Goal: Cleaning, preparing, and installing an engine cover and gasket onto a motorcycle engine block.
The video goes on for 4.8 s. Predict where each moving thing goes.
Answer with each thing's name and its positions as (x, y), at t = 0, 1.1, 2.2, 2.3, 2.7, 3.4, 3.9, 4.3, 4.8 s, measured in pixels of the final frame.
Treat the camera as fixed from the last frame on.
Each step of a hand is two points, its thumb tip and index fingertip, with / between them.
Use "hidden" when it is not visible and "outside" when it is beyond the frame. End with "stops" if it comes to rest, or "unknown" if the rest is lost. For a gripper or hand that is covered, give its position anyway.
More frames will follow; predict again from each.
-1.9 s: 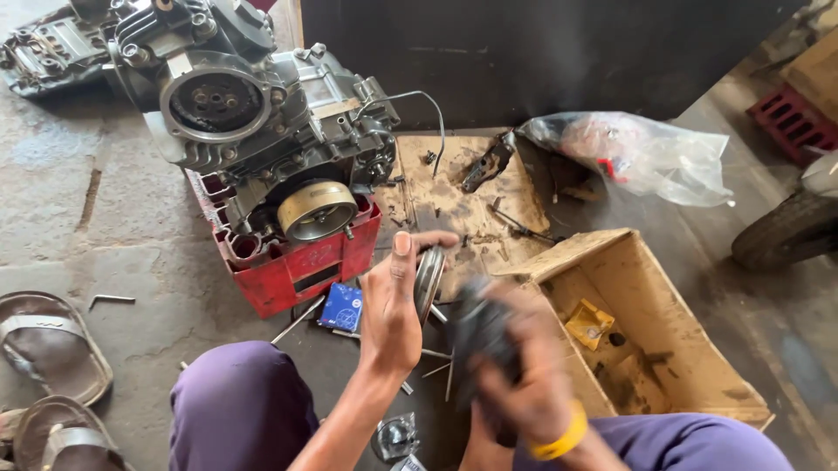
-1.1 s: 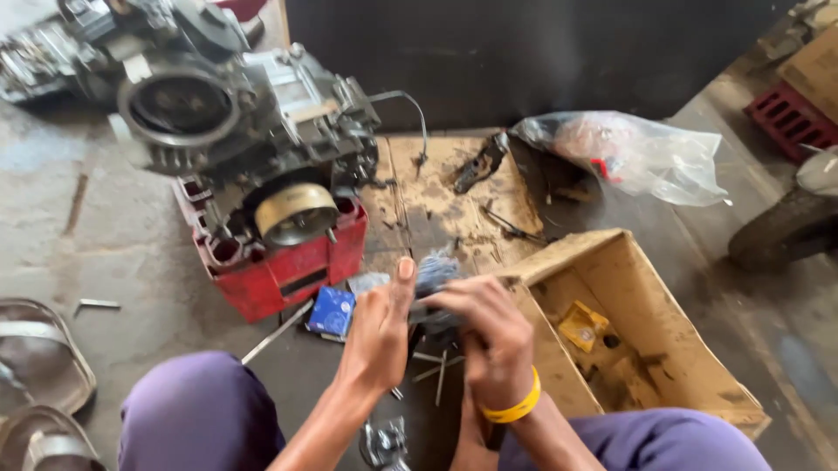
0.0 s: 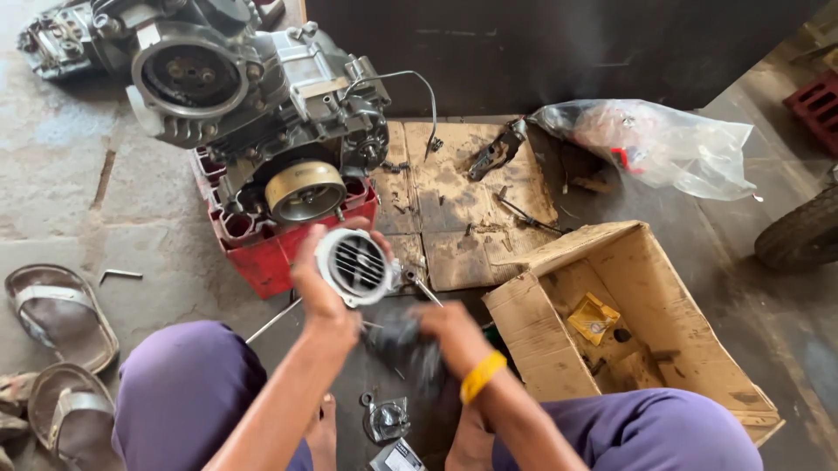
round finned metal engine cover: (355, 266) (375, 301) (369, 253) (365, 258) (352, 251) (410, 286) (416, 264) (377, 230) (368, 231)
blue-grey cleaning rag: (403, 347) (383, 279) (412, 246) (408, 279) (471, 340) (432, 258) (427, 342) outside outside
left hand: (317, 225)/(364, 223) (358, 233)/(394, 248) (332, 216)/(381, 205) (324, 219)/(375, 208) (300, 214)/(367, 196) (400, 257)/(436, 227) (393, 255)/(439, 217) (347, 224)/(352, 191) (321, 210)/(381, 201)
right hand: (429, 319)/(416, 310) (402, 309)/(388, 285) (420, 270)/(413, 231) (411, 293)/(408, 251) (529, 320)/(485, 305) (451, 290)/(425, 251) (452, 317)/(433, 309) outside/(661, 457) outside

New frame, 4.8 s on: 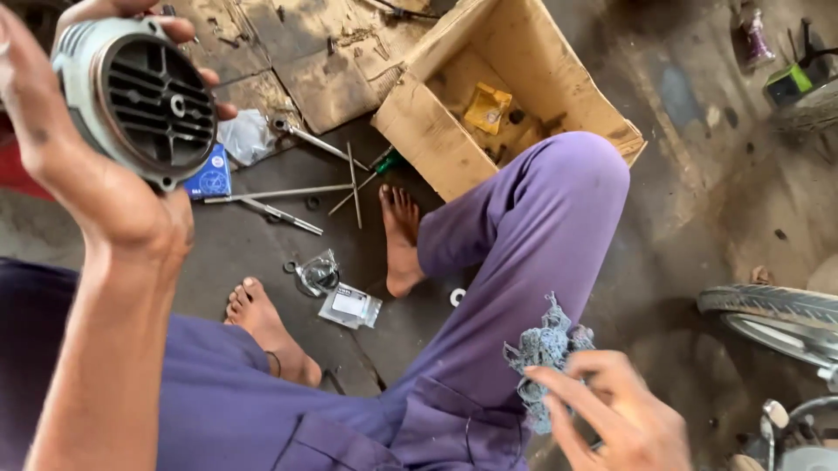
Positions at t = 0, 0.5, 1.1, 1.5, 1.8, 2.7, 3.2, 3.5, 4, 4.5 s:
round finned metal engine cover: (141, 105) (216, 141) (273, 163) (290, 164) (283, 159) (231, 133) (207, 129) (204, 128) (200, 123) (198, 123)
left hand: (10, 89)/(141, 48) (64, 60)/(230, 46) (188, 83)/(304, 95) (236, 97)/(309, 98) (255, 122)/(312, 89) (160, 99)/(248, 47) (124, 96)/(215, 38) (110, 96)/(197, 30) (113, 100)/(193, 30) (113, 99)/(187, 25)
right hand: (546, 398)/(532, 369) (473, 395)/(465, 386) (297, 126)/(285, 104) (302, 123)/(286, 95) (316, 115)/(296, 84) (325, 157)/(290, 112) (320, 183)/(271, 148) (314, 198)/(263, 166) (302, 206)/(237, 182) (284, 210)/(224, 188)

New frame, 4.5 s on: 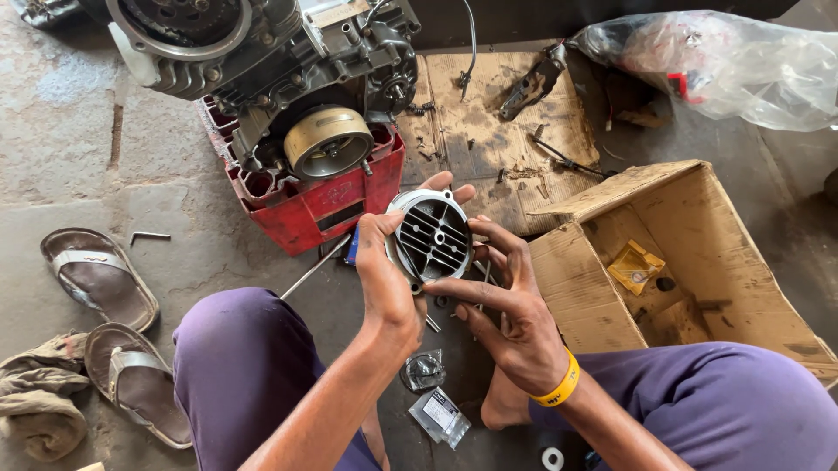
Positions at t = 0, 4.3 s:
round finned metal engine cover: (431, 239) outside
left hand: (392, 214)/(447, 176) outside/(471, 368)

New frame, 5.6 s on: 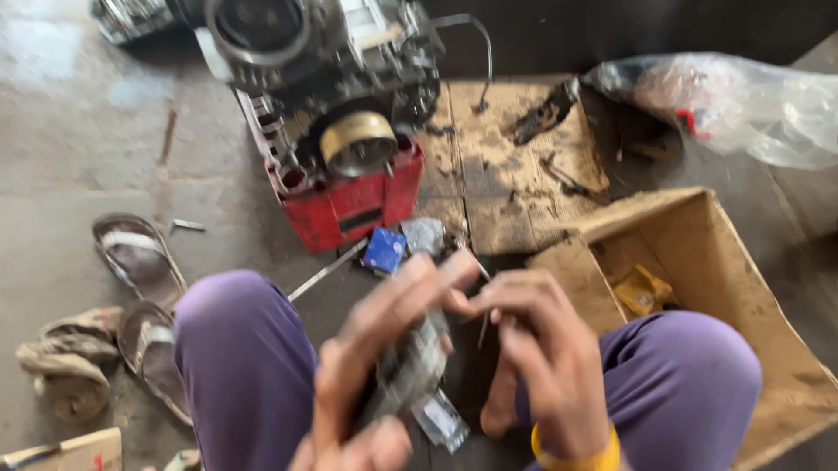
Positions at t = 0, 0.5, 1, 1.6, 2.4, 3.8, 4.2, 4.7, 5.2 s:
round finned metal engine cover: (409, 366) (341, 210) (386, 218) (397, 244) (436, 263) (436, 257) (437, 257) (429, 260) (411, 251)
flat-tipped steel scraper rod: hidden (418, 309) (443, 291) (521, 235) (510, 265) (513, 264) (506, 276) (503, 283) (530, 282)
left hand: (402, 415)/(418, 272) (286, 190)/(334, 164) (343, 217)/(373, 146) (390, 251)/(425, 193) (439, 283)/(457, 224) (437, 279)/(451, 220) (437, 279)/(450, 220) (431, 276)/(442, 215) (390, 233)/(421, 185)
right hand: (507, 337)/(484, 311) (479, 335)/(483, 333) (418, 334)/(426, 323) (512, 260)/(507, 236) (485, 270)/(484, 253) (483, 269)/(479, 262) (478, 277)/(476, 266) (471, 286)/(468, 274) (477, 299)/(480, 283)

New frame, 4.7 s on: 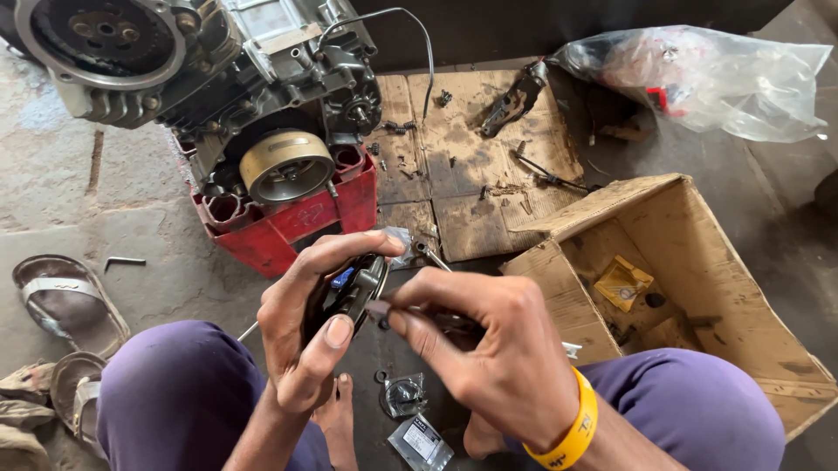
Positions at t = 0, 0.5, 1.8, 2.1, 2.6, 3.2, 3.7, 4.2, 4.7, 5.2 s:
round finned metal engine cover: (350, 296) (322, 289) (317, 289) (317, 297) (321, 307) (322, 314) (334, 315) (277, 270) (279, 286) (281, 294)
flat-tipped steel scraper rod: (439, 321) (477, 311) (466, 342) (442, 314) (376, 367) (387, 356) (394, 352) (413, 320) (421, 320) (428, 319)
left hand: (348, 320)/(366, 236) (285, 274)/(336, 203) (202, 240)/(320, 179) (209, 240)/(323, 184) (220, 244)/(336, 209) (243, 249)/(350, 216) (254, 248)/(360, 221) (193, 226)/(279, 198) (186, 243)/(283, 204) (169, 235)/(274, 203)
right hand: (405, 322)/(400, 308) (418, 332)/(422, 311) (444, 310)/(443, 285) (454, 307)/(449, 288) (412, 283)/(388, 284) (404, 286)/(401, 287) (422, 281)/(408, 292) (435, 258)/(423, 256) (444, 339)/(445, 321) (433, 308)/(422, 276)

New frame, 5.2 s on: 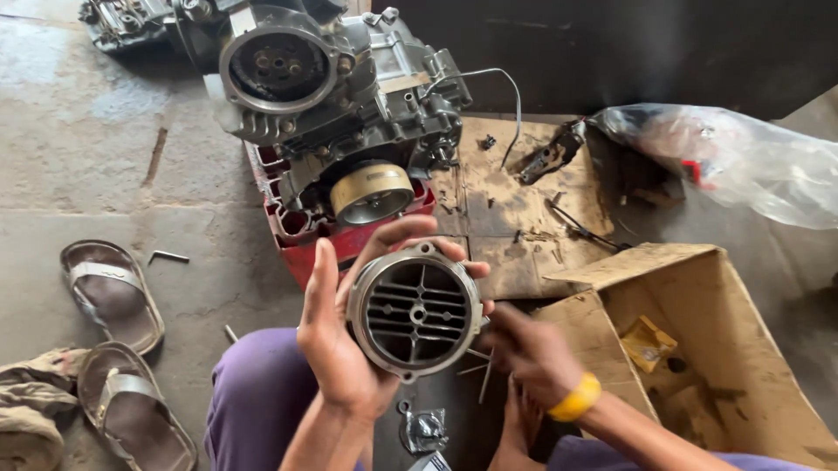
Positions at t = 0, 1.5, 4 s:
round finned metal engine cover: (416, 311) (450, 347) (443, 336)
flat-tipped steel scraper rod: (482, 351) (598, 347) (485, 320)
left hand: (319, 240)/(425, 225) (452, 272)/(480, 288) (419, 273)/(442, 285)
right hand: (488, 340)/(479, 306) (544, 341)/(533, 322) (479, 340)/(476, 321)

